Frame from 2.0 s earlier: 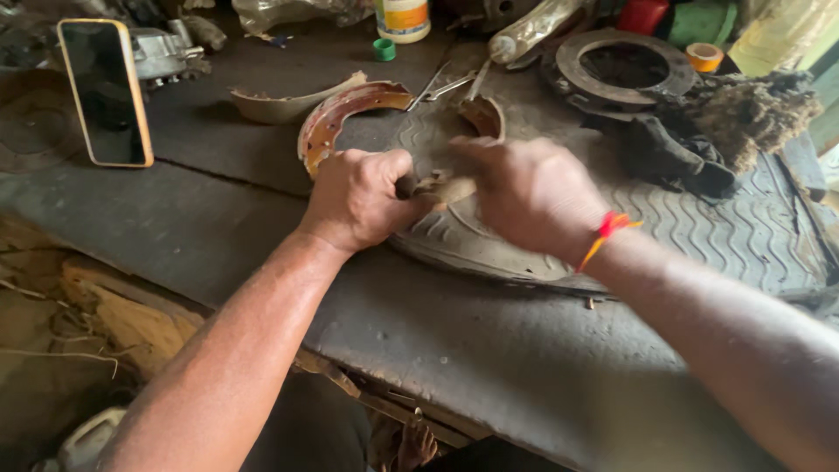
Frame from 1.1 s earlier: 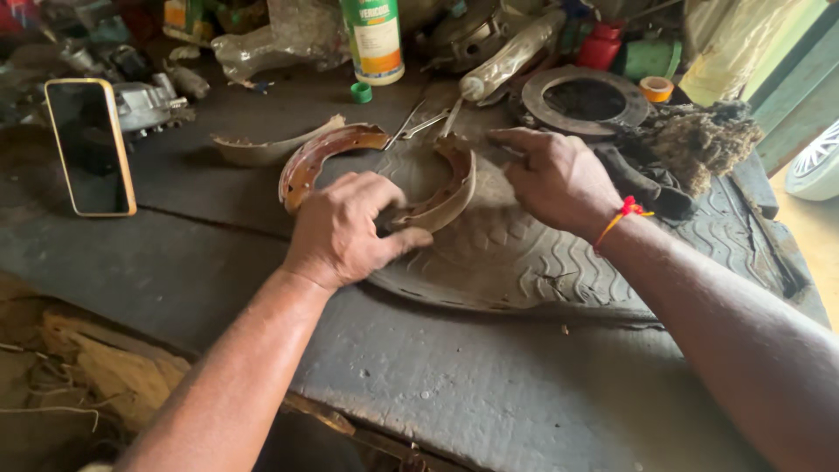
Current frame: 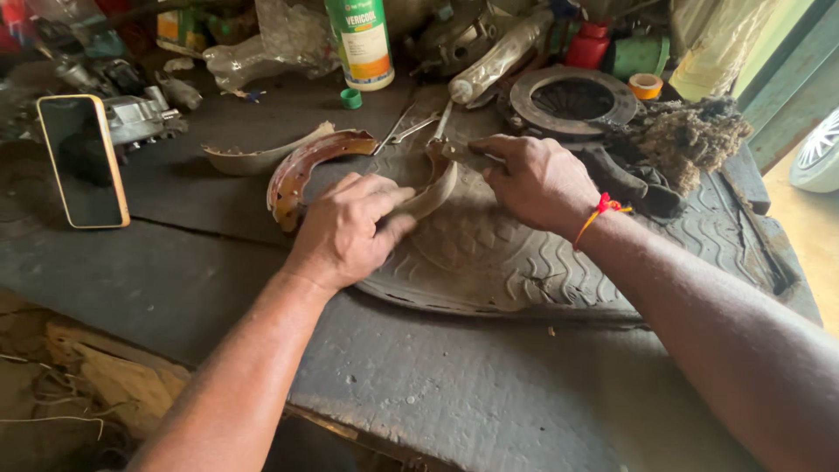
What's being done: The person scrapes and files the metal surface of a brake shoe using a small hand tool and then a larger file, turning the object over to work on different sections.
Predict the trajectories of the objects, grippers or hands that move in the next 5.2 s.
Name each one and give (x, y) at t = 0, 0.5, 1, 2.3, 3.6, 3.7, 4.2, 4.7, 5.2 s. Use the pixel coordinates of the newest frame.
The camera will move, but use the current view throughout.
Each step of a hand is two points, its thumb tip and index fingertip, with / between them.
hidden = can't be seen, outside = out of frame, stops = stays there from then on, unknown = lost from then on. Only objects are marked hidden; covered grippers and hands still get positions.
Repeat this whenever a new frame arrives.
curved brake shoe with tan lining: (433, 190) (434, 216) (431, 216) (430, 214) (412, 197) (390, 204) (395, 203) (408, 192) (400, 197)
long flat steel blade: (537, 177) (564, 172) (525, 192) hidden (522, 226) hidden hidden hidden hidden
dark cloth rag: (629, 184) (629, 184) (629, 184) (629, 184) (500, 121) (370, 201) (416, 192) (462, 175) (429, 181)
left hand: (406, 218)/(406, 191) (405, 233)/(398, 210) (409, 232)/(399, 208) (407, 223)/(390, 199) (410, 230)/(386, 200) (409, 237)/(400, 201) (419, 224)/(393, 193) (415, 217)/(391, 200) (416, 218)/(389, 194)
right hand: (489, 171)/(477, 144) (490, 168)/(482, 137) (455, 179)/(453, 161) (513, 150)/(516, 98) (485, 83)/(470, 75) (371, 221)/(358, 171) (427, 193)/(413, 163) (471, 172)/(465, 154) (451, 182)/(435, 146)

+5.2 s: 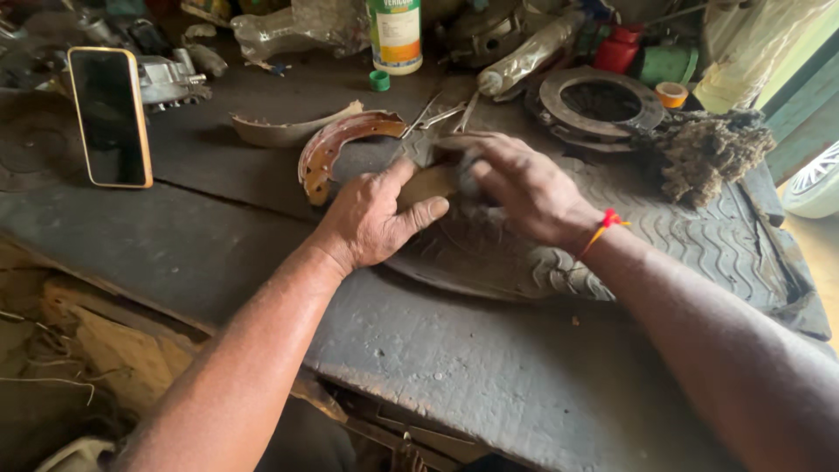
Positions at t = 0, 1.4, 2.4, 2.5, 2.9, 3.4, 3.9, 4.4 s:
curved brake shoe with tan lining: (430, 185) (417, 153) (430, 181) (435, 183) (442, 190) (446, 190) stops
long flat steel blade: hidden (554, 204) (594, 182) (594, 192) (610, 216) (605, 211) (584, 215) (588, 216)
dark cloth rag: (461, 170) (613, 136) stops
left hand: (445, 206)/(418, 181) (407, 185)/(400, 157) (432, 210)/(421, 171) (435, 212)/(422, 173) (437, 215)/(428, 180) (441, 218)/(436, 183) (440, 219)/(441, 182) (443, 223)/(442, 180)
right hand: (480, 175)/(466, 139) (503, 150)/(494, 102) (540, 184)/(534, 137) (520, 196)/(518, 143) (520, 214)/(521, 177) (507, 205)/(497, 172) (485, 219)/(466, 192) (483, 210)/(458, 189)

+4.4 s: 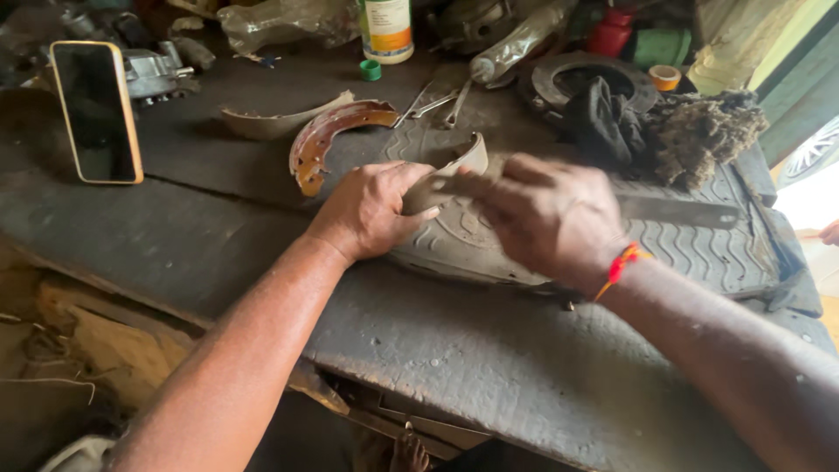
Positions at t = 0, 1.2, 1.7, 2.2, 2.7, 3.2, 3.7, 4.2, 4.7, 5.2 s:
curved brake shoe with tan lining: (446, 177) (492, 131) (475, 139) (480, 145) (484, 145) (477, 151) (471, 143) (482, 147) (465, 144) (484, 151)
long flat steel blade: (583, 201) (613, 202) (606, 207) (628, 201) (633, 210) (609, 204) (616, 200) (616, 215) (604, 205) (620, 182)
left hand: (438, 212)/(436, 168) (467, 110)/(494, 121) (451, 114)/(476, 126) (470, 127)/(494, 140) (463, 140)/(487, 142) (459, 141)/(483, 140) (451, 141)/(477, 134) (459, 143)/(481, 142) (444, 145)/(468, 145) (461, 147)/(486, 146)
right hand: (477, 197)/(452, 176) (519, 199)/(509, 159) (520, 203)/(511, 172) (542, 207)/(517, 168) (528, 202)/(512, 169) (511, 204)/(489, 172) (526, 206)/(503, 178) (520, 211)/(507, 176) (516, 208)/(496, 177) (534, 158)/(518, 123)

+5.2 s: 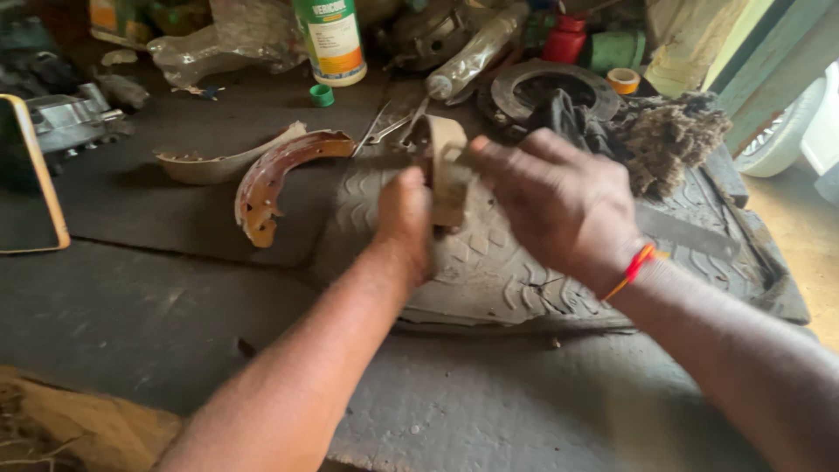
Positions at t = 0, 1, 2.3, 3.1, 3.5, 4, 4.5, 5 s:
long flat steel blade: (587, 201) (604, 219) (588, 223) (600, 242) (590, 224) (582, 234) (566, 230) (575, 210)
left hand: (422, 166)/(449, 163) (409, 162)/(441, 155) (421, 150)/(442, 144) (425, 152)/(444, 159) (426, 155)/(446, 163) (430, 157)/(453, 161) stops
right hand: (496, 180)/(475, 145) (481, 231)/(451, 211) (480, 205)/(466, 171) (489, 215)/(470, 180) (489, 212)/(475, 180) (489, 223)/(459, 193) (473, 220)/(454, 194) (491, 202)/(473, 175)

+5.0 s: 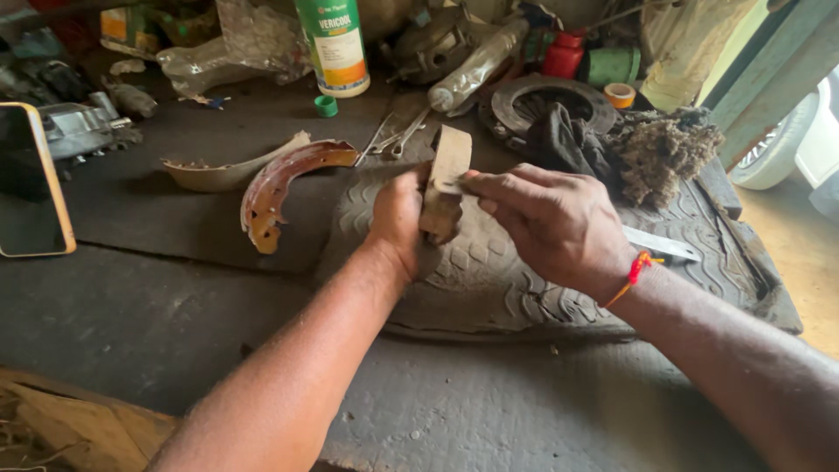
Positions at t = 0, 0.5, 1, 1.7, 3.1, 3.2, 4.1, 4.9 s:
curved brake shoe with tan lining: (446, 178) (448, 180) (454, 176) (455, 173) (463, 171) (470, 175) (460, 183) (459, 187)
long flat steel blade: (570, 220) (594, 219) (582, 231) (571, 232) (613, 236) (606, 241) (606, 253) (596, 250)
left hand: (431, 166)/(454, 173) (436, 166)/(452, 177) (437, 167)/(461, 171) (438, 161)/(446, 175) (455, 191)/(456, 205) (457, 189)/(460, 205) (440, 202)/(436, 207) (442, 204)/(434, 205)
right hand: (489, 212)/(472, 186) (506, 210)/(487, 181) (494, 229)/(472, 206) (488, 221)/(453, 190) (511, 207)/(485, 184) (505, 225)/(474, 198) (494, 232)/(458, 218) (496, 254)/(461, 233)

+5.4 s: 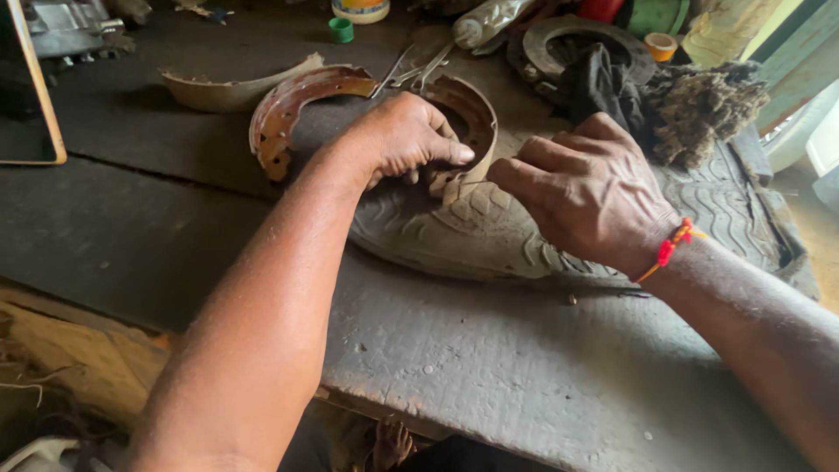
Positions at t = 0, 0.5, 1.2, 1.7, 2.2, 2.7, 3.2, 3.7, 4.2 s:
long flat steel blade: (616, 177) (628, 160) (615, 131) (600, 136) (602, 128) (597, 131) (595, 131) (603, 116) (605, 119)
right hand: (519, 190)/(495, 179) (516, 187)/(500, 175) (526, 192)/(502, 177) (521, 183)/(498, 175) (516, 179)/(497, 175) (520, 182)/(499, 175) (522, 176)/(499, 176) (534, 164)/(511, 155) (526, 175)/(497, 167)

